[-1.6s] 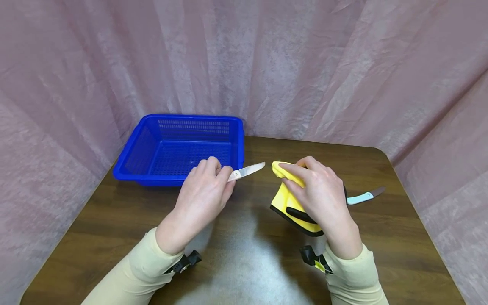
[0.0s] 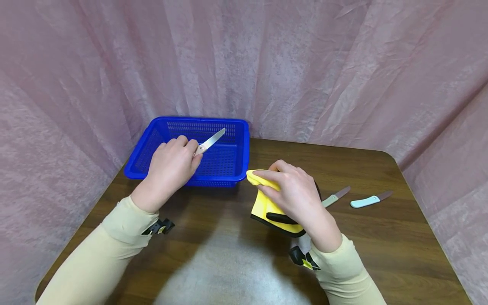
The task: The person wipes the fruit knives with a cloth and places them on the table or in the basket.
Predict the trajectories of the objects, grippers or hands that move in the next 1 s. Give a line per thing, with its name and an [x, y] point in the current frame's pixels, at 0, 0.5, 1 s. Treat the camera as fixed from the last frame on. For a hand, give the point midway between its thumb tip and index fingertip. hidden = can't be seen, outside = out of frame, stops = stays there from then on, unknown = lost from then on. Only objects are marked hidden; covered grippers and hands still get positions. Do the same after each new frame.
pale pink-handled fruit knife: [201, 149] [190, 141] [179, 140]
left hand: [195, 153] [186, 146] [175, 145]
right hand: [255, 180] [248, 182] [245, 184]

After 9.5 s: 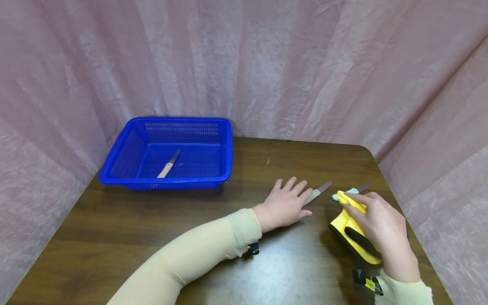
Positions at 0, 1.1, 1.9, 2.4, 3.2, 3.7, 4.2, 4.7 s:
green-handled fruit knife: [315, 193] [311, 194] [290, 195] [289, 195] [291, 195] [288, 191] [274, 185] [249, 180]
yellow cloth with black trim: [355, 229] [355, 231] [346, 228] [343, 228] [342, 229] [339, 227] [331, 222] [322, 213]
left hand: [309, 201] [303, 209] [280, 210] [281, 202] [279, 196] [276, 191] [262, 189] [238, 185]
right hand: [343, 200] [341, 202] [330, 201] [326, 199] [326, 201] [323, 200] [315, 195] [304, 187]

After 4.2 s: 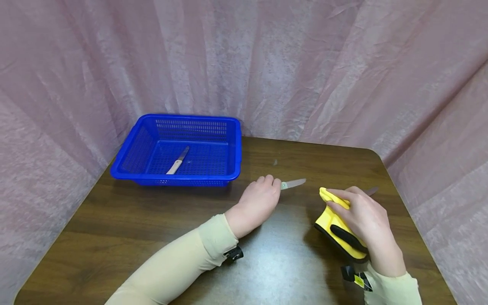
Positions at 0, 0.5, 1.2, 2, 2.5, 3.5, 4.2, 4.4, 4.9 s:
green-handled fruit knife: [284, 186] [260, 179] [247, 178] [242, 173] [241, 171] [243, 175] stops
yellow cloth with black trim: [340, 225] [331, 215] [310, 205] [289, 197] [283, 195] [274, 200] [277, 199] [278, 198] [282, 196]
left hand: [271, 189] [247, 184] [239, 180] [233, 177] [232, 173] [238, 177] stops
right hand: [324, 197] [314, 189] [292, 180] [272, 172] [266, 171] [254, 177] [258, 175] [260, 173] [265, 171]

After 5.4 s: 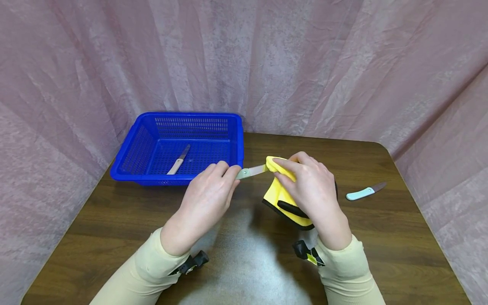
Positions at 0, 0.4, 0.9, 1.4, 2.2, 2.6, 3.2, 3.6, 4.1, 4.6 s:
yellow cloth with black trim: [290, 193] [293, 192] [297, 191] [286, 196] [280, 201] [282, 199] [288, 197] [291, 194] [295, 193] [298, 192]

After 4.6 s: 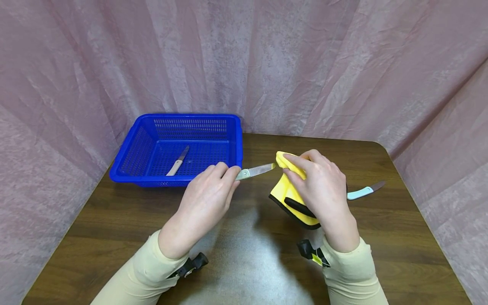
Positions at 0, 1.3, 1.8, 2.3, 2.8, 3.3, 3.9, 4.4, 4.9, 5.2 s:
yellow cloth with black trim: [297, 191] [292, 192] [288, 194] [281, 199] [277, 203] [279, 202] [283, 201] [286, 199] [289, 196] [290, 196]
right hand: [282, 164] [278, 164] [271, 167] [262, 175] [255, 180] [258, 178] [263, 175] [268, 172] [272, 170] [275, 169]

